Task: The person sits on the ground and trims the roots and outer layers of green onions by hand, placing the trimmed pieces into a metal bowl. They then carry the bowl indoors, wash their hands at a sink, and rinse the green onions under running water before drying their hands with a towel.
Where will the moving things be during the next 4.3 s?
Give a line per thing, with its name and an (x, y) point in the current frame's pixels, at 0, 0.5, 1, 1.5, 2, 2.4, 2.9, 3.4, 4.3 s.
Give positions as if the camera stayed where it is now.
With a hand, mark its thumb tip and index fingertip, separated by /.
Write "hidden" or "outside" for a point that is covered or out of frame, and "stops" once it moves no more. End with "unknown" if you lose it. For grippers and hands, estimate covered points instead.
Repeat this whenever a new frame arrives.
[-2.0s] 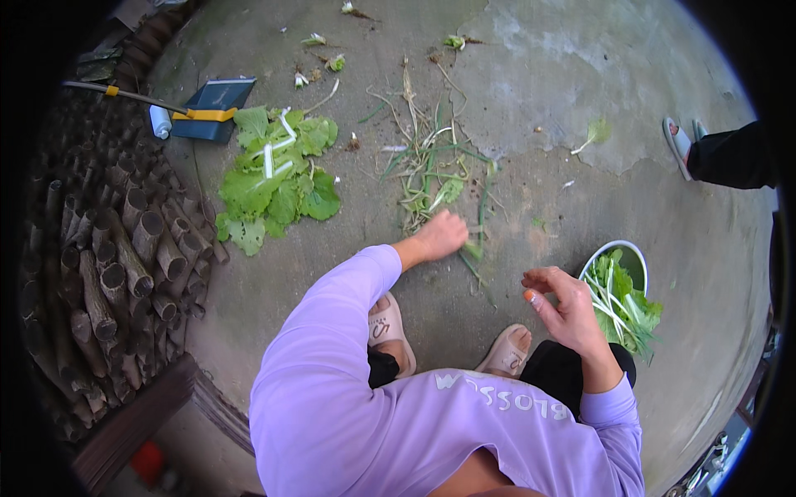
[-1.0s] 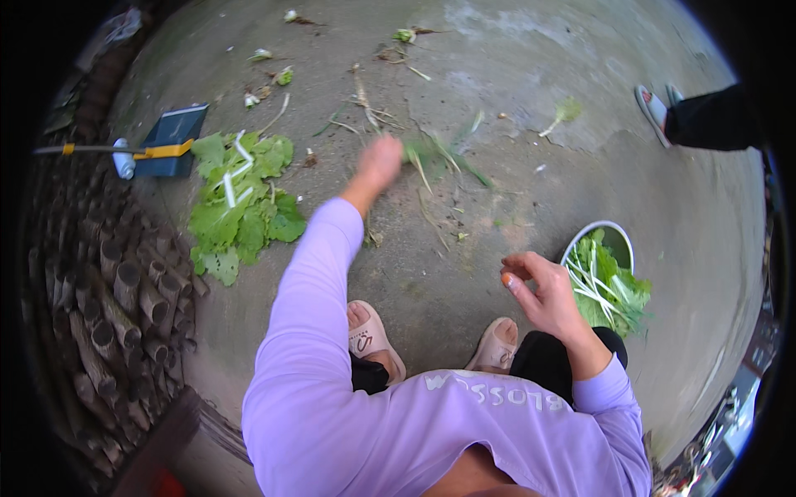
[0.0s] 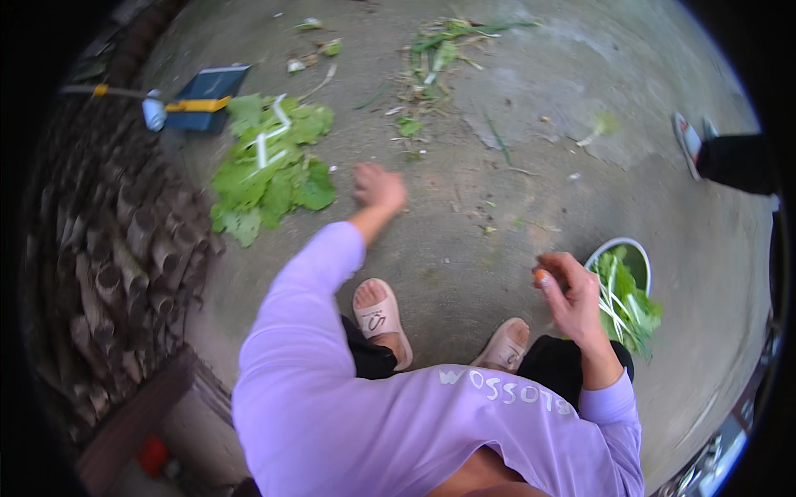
metal bowl of leafy greens: (618, 283) (618, 283) (618, 283) (618, 283) (618, 283) (618, 283) (618, 283) (618, 283) (611, 263)
bunch of trimmed green onions: (617, 313) (617, 313) (617, 313) (615, 317) (616, 320) (622, 320) (606, 305) (650, 305) (590, 279)
small green leaf piece: hidden hidden hidden hidden hidden hidden hidden (667, 276) (642, 276)
left hand: (392, 170)/(368, 165) (547, 264)/(570, 241) (342, 201)/(337, 197) (402, 250)/(409, 230) (434, 258)/(444, 240) (462, 268)/(472, 254) (453, 290)/(459, 278) (557, 285)/(546, 265) (536, 251)/(533, 253)
right hand: (540, 276)/(542, 262) (619, 230)/(587, 220) (646, 227)/(633, 217) (587, 327)/(618, 291) (609, 322)/(629, 301) (618, 322)/(625, 319) (595, 304)/(603, 299) (647, 297)/(649, 301) (593, 275)/(598, 274)

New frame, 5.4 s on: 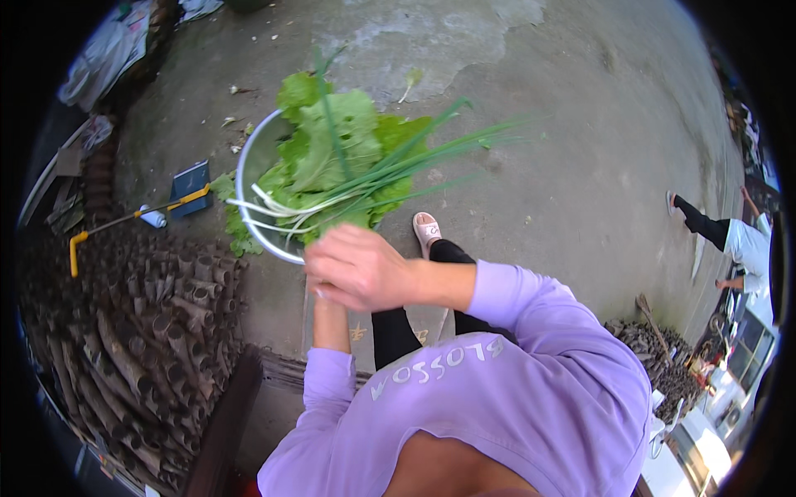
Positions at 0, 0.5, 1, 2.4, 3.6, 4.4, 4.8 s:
metal bowl of leafy greens: (311, 184) (324, 165) (357, 164) (335, 463) outside outside outside
left hand: (326, 248)/(334, 232) (324, 227)/(332, 216) (357, 217)/(364, 209) (380, 422)/(369, 417) outside outside outside
right hand: (321, 290)/(324, 272) (491, 165)/(491, 162) (478, 162)/(480, 158) (247, 416)/(236, 419) (275, 485)/(274, 479) outside (230, 486)/(228, 482)

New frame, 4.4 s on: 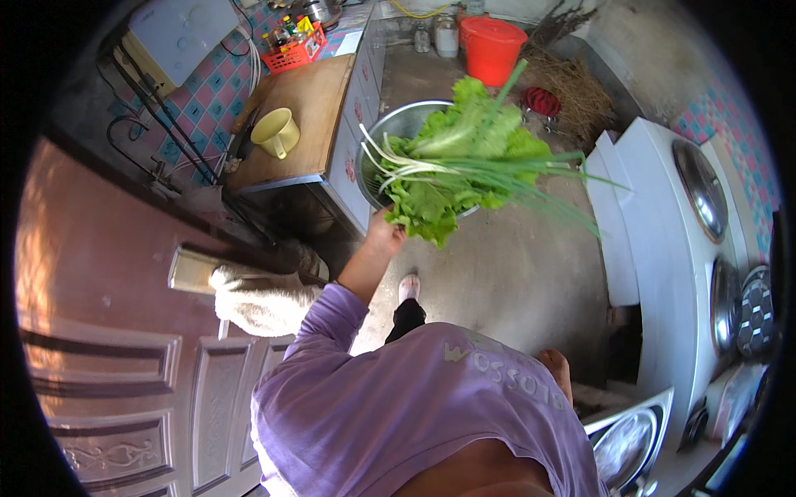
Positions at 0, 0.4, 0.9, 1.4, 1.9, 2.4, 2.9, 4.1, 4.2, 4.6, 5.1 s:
metal bowl of leafy greens: (420, 162) (351, 78) (313, 75) (343, 46) hidden hidden hidden hidden hidden hidden hidden
steel basin with bagged meat: (622, 450) (622, 450) (622, 450) (622, 450) (622, 450) (622, 450) (606, 470) (594, 484) (596, 483) (600, 480) (602, 476)
left hand: (394, 204)/(402, 198) (350, 111)/(355, 111) (312, 102)/(315, 104) (383, 113)/(380, 113) (591, 192)/(583, 198) (683, 368)/(676, 372) (645, 451)/(643, 448) (640, 455)/(632, 451) (642, 455)/(634, 450) (645, 455)/(633, 448) (650, 456)/(634, 446)
right hand: (544, 352)/(541, 353) (553, 303)/(553, 309) (549, 263)/(549, 273) (554, 264)/(556, 274) (605, 420)/(601, 420) outside outside outside outside outside outside

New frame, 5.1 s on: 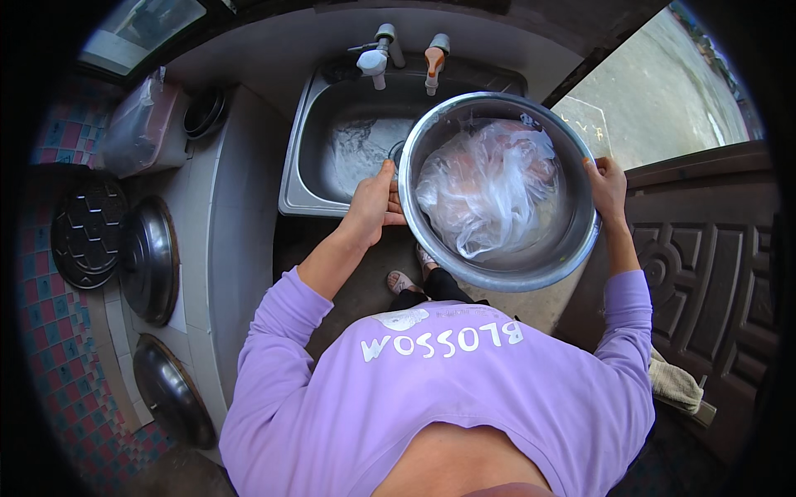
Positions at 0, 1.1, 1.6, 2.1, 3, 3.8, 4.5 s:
steel basin with bagged meat: (500, 191) (401, 201) (231, 339) (225, 346) (202, 360) stops
white tap knob: (372, 62) (372, 62) (372, 62) (409, 58) (469, 56) (464, 70) (464, 70)
left hand: (388, 161)/(411, 190) (244, 264)/(302, 255) (184, 413)/(213, 392) (197, 416)/(218, 401) (496, 75)/(517, 44) (449, 94)/(448, 94) (447, 95)/(455, 100)
right hand: (586, 160)/(593, 166) (487, 92)/(493, 96) (244, 226)/(258, 217) (221, 267)/(232, 258) (455, 116)/(455, 127) (456, 108)/(449, 103) (440, 116)/(438, 111)

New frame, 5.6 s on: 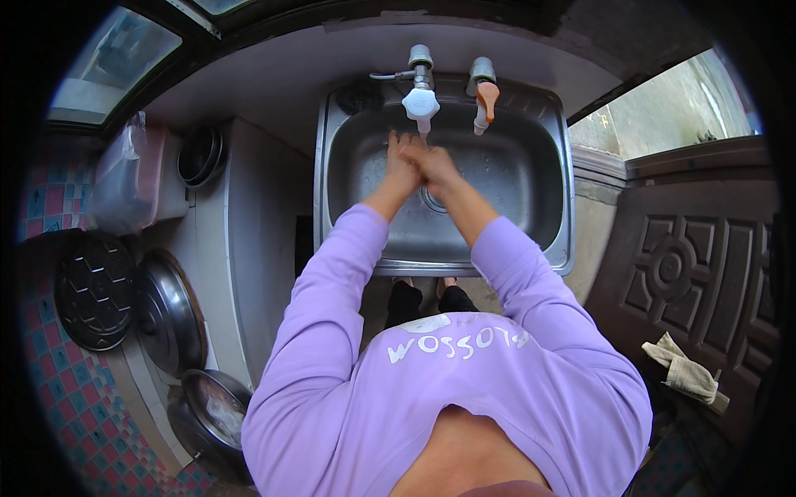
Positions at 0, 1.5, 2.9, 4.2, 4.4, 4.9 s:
left hand: (427, 158)/(426, 143) (417, 134)/(418, 146) (418, 152)/(419, 149) (422, 142)/(424, 143) (421, 133)/(427, 138) (425, 154)/(424, 161)
right hand: (407, 144)/(403, 148) (420, 165)/(417, 134) (447, 171)/(419, 166) (438, 175)/(426, 170) (435, 159)/(436, 157) (426, 134)/(427, 139)

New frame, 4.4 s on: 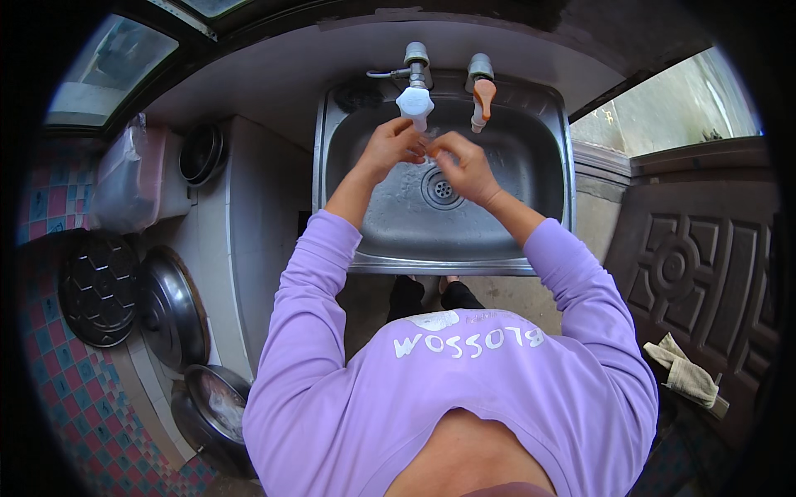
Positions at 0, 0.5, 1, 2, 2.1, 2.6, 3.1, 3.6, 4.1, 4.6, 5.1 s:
left hand: (421, 130)/(427, 134) (425, 150)/(424, 158) (425, 150)/(426, 156) (423, 147)/(423, 154) (421, 142)/(421, 149) (420, 150)/(423, 158) (418, 137)/(419, 142) (423, 146)/(427, 154) (420, 140)/(424, 146) (424, 140)/(428, 148) (423, 135)/(428, 138)
right hand: (435, 156)/(435, 154) (426, 131)/(427, 136) (431, 127)/(428, 131) (426, 140)/(431, 134) (426, 139)/(431, 130) (424, 146)/(429, 140) (422, 145)/(425, 140) (428, 144)/(427, 139) (422, 131)/(422, 129) (430, 144)/(425, 143) (428, 135)/(423, 131)

